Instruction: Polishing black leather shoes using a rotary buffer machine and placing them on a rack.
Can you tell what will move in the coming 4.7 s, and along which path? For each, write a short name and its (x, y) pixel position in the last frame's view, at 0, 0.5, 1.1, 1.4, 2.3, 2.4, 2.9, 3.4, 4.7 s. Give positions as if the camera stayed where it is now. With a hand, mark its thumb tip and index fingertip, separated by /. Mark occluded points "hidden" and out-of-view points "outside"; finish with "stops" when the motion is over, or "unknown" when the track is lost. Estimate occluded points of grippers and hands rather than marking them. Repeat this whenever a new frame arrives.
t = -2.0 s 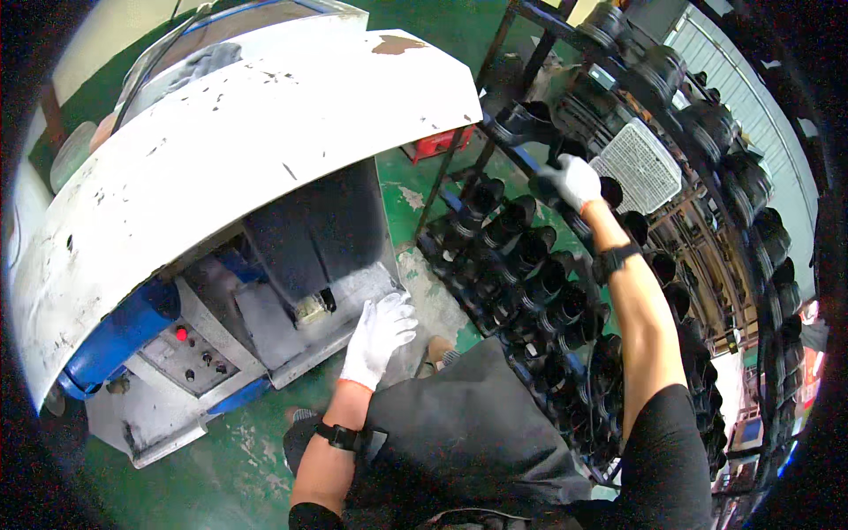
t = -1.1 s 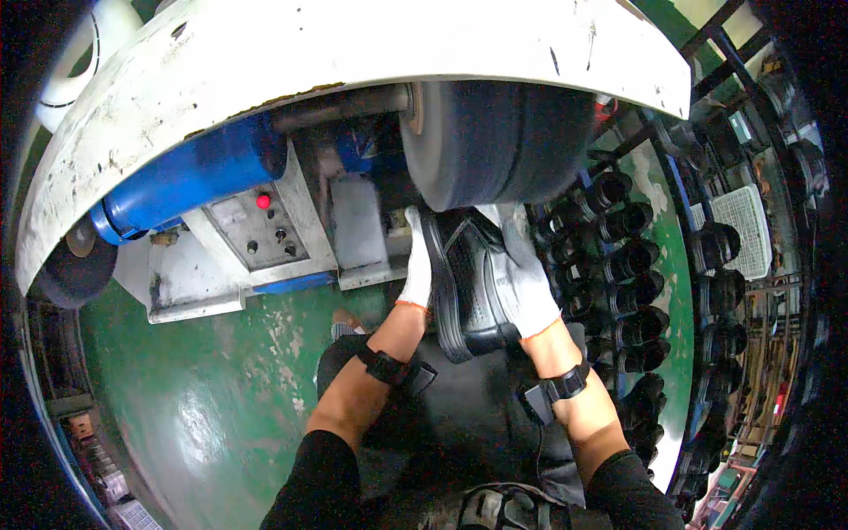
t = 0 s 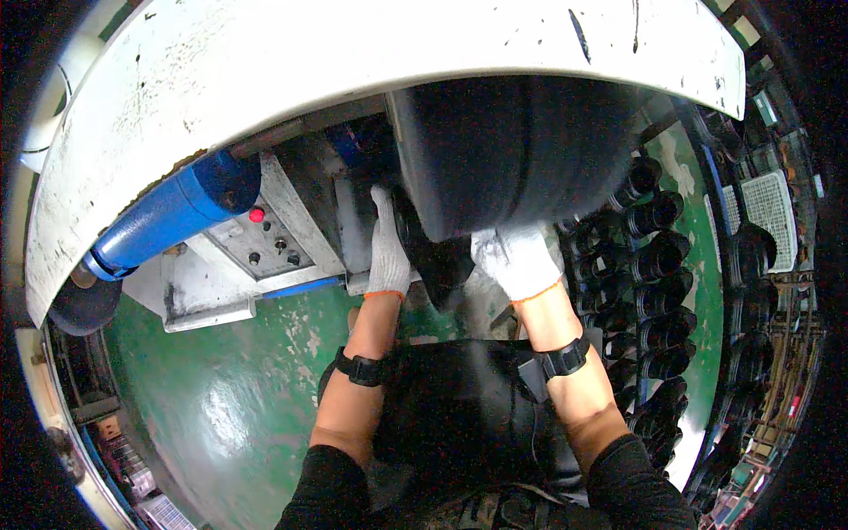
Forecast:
black leather shoe: (437, 254) (439, 292) (461, 250) (429, 222) (522, 264) (536, 265) (473, 249) (496, 270) (743, 186)
black leather shoe: (753, 248) (753, 248) (753, 248) (753, 248) (753, 248) (753, 248) (753, 248) (753, 248) (712, 256)
left hand: (375, 186)/(408, 189) (396, 192)/(436, 185) (435, 200)/(457, 179) (394, 183)/(420, 161) (443, 188)/(470, 171) (458, 189)/(482, 173) (417, 205)/(442, 185) (446, 216)/(498, 209) (522, 265)/(549, 271)
right hand: (478, 226)/(480, 198) (491, 216)/(489, 184) (524, 202)/(518, 178) (509, 218)/(509, 194) (535, 195)/(536, 157) (545, 197)/(544, 175) (499, 213)/(509, 186) (539, 287)/(508, 254) (681, 293)/(693, 316)

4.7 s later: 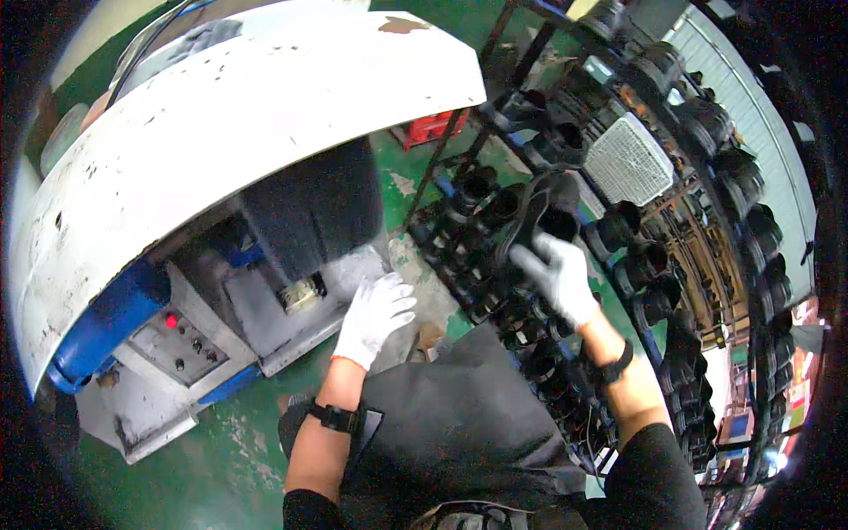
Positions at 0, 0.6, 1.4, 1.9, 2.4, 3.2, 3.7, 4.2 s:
black leather shoe: (545, 215) (352, 335) (323, 317) (320, 304) (332, 342) (318, 305) (268, 290) (394, 292)
left hand: (383, 293)/(409, 290) (300, 303)/(325, 284) (241, 259)/(267, 246) (261, 266)/(286, 257) (260, 264)/(289, 261) (301, 270)/(305, 254) (224, 285)/(239, 257) (337, 250)/(341, 233)
right hand: (516, 253)/(541, 264) (373, 292)/(339, 306) (341, 277)/(333, 265) (348, 272)/(343, 258) (347, 271)/(340, 251) (368, 272)/(360, 254) (305, 279)/(295, 244) (380, 228)/(376, 202)

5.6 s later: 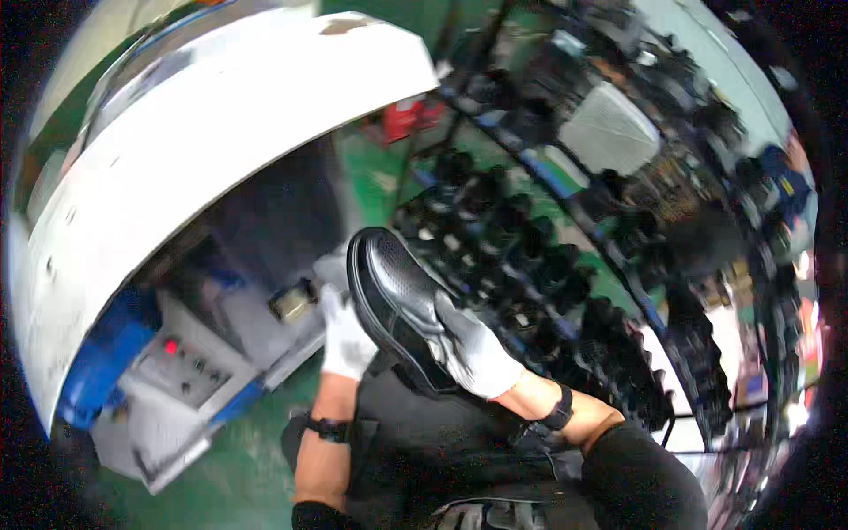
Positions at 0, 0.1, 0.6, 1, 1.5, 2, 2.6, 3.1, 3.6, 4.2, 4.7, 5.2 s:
black leather shoe: (401, 305) (472, 252) (563, 172) stops
black leather shoe: (603, 196) (603, 196) (603, 196) (508, 278) (345, 346) (317, 320) (300, 311) (330, 349) (336, 309) (278, 309) (262, 299) (389, 293)
left hand: (317, 286)/(364, 268) (325, 286)/(372, 270) (338, 283)/(375, 276) (369, 293)/(405, 289) (279, 302)/(310, 281) (233, 275)/(257, 254) (248, 285)/(272, 275) (252, 284)/(282, 277) (298, 271)/(319, 257) (238, 292)/(256, 265) (215, 300)/(229, 273) (315, 260)/(318, 242)
right hand: (444, 302)/(424, 303) (518, 241)/(502, 237) (597, 169)/(601, 177) (497, 321)/(529, 322) (368, 307)/(347, 314) (313, 262)/(304, 242) (326, 275)/(317, 250) (339, 276)/(322, 261) (374, 251)/(354, 231) (342, 273)/(340, 268) (301, 288)/(287, 260) (369, 240)/(365, 235)

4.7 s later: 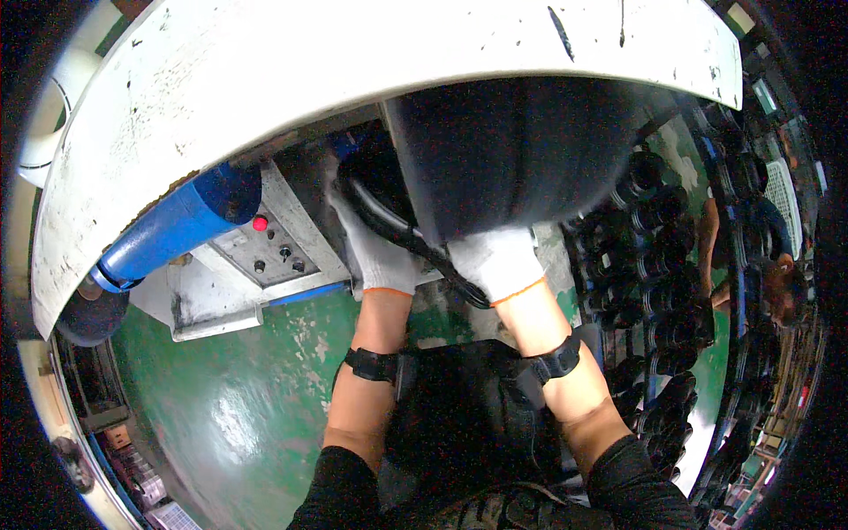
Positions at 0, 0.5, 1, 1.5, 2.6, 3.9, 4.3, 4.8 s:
black leather shoe: (395, 219) (539, 269) (491, 246) (513, 274) (752, 299) stops
black leather shoe: (751, 347) (751, 347) hidden hidden (754, 351) (478, 297) (483, 287) (443, 265)
left hand: (333, 198)/(362, 171) (476, 195)/(484, 174) (421, 196)/(459, 169) (443, 209)/(491, 193) (492, 232)/(515, 238) (472, 261)/(495, 246) (414, 195)/(461, 193) (366, 175)/(401, 160)
right hand: (448, 224)/(444, 184) (552, 204)/(549, 195) (510, 199)/(509, 165) (497, 291)/(537, 250) (787, 318)/(790, 309) (521, 312)/(494, 303) (500, 243)/(492, 220) (486, 208)/(476, 194)

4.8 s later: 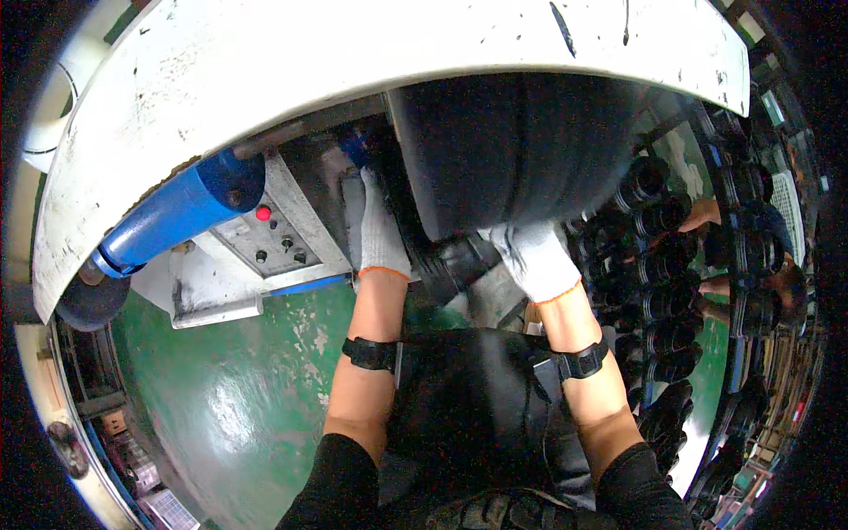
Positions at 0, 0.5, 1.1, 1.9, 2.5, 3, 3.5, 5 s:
black leather shoe: (444, 262) (456, 252) (452, 289) (434, 237) (433, 234) (542, 267) (486, 264) (757, 365)
left hand: (370, 171)/(406, 158) (395, 184)/(432, 180) (404, 182)/(448, 178) (416, 187)/(440, 171) (363, 183)/(392, 159) (471, 194)/(493, 182) (429, 202)/(452, 178) (508, 242)/(545, 253)
right hand: (488, 208)/(478, 194) (525, 202)/(516, 192) (507, 205)/(509, 177) (512, 232)/(505, 216) (463, 203)/(470, 160) (574, 201)/(575, 186) (514, 224)/(514, 220) (782, 384)/(782, 382)

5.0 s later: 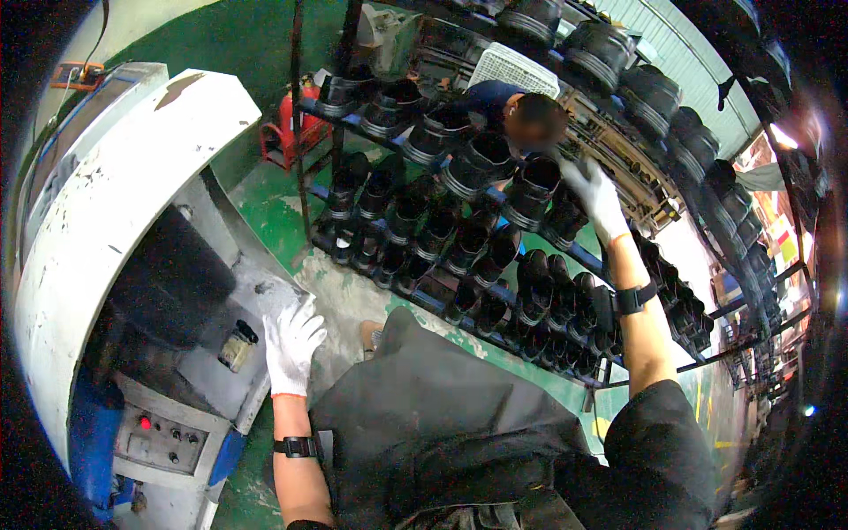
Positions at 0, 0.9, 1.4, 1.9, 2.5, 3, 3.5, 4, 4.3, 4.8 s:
black leather shoe: (567, 216) (303, 363) (270, 365) (236, 364) (232, 356) (254, 383) (262, 345) (207, 354) (182, 355) (270, 330)
left hand: (266, 317)/(296, 302) (238, 343)/(266, 310) (196, 351)/(225, 315) (169, 342)/(181, 322) (177, 347)/(196, 328) (185, 346)/(203, 318) (210, 312)/(225, 284) (186, 346)/(189, 324) (154, 372)/(158, 339) (206, 330)/(213, 306)
right hand: (567, 169)/(575, 167) (339, 395)/(344, 380) (250, 306)/(230, 328) (221, 309)/(215, 293) (242, 318)/(232, 298) (245, 315)/(224, 299) (278, 284)/(261, 270) (256, 311)/(241, 297) (231, 336)/(207, 319) (227, 286)/(214, 264)

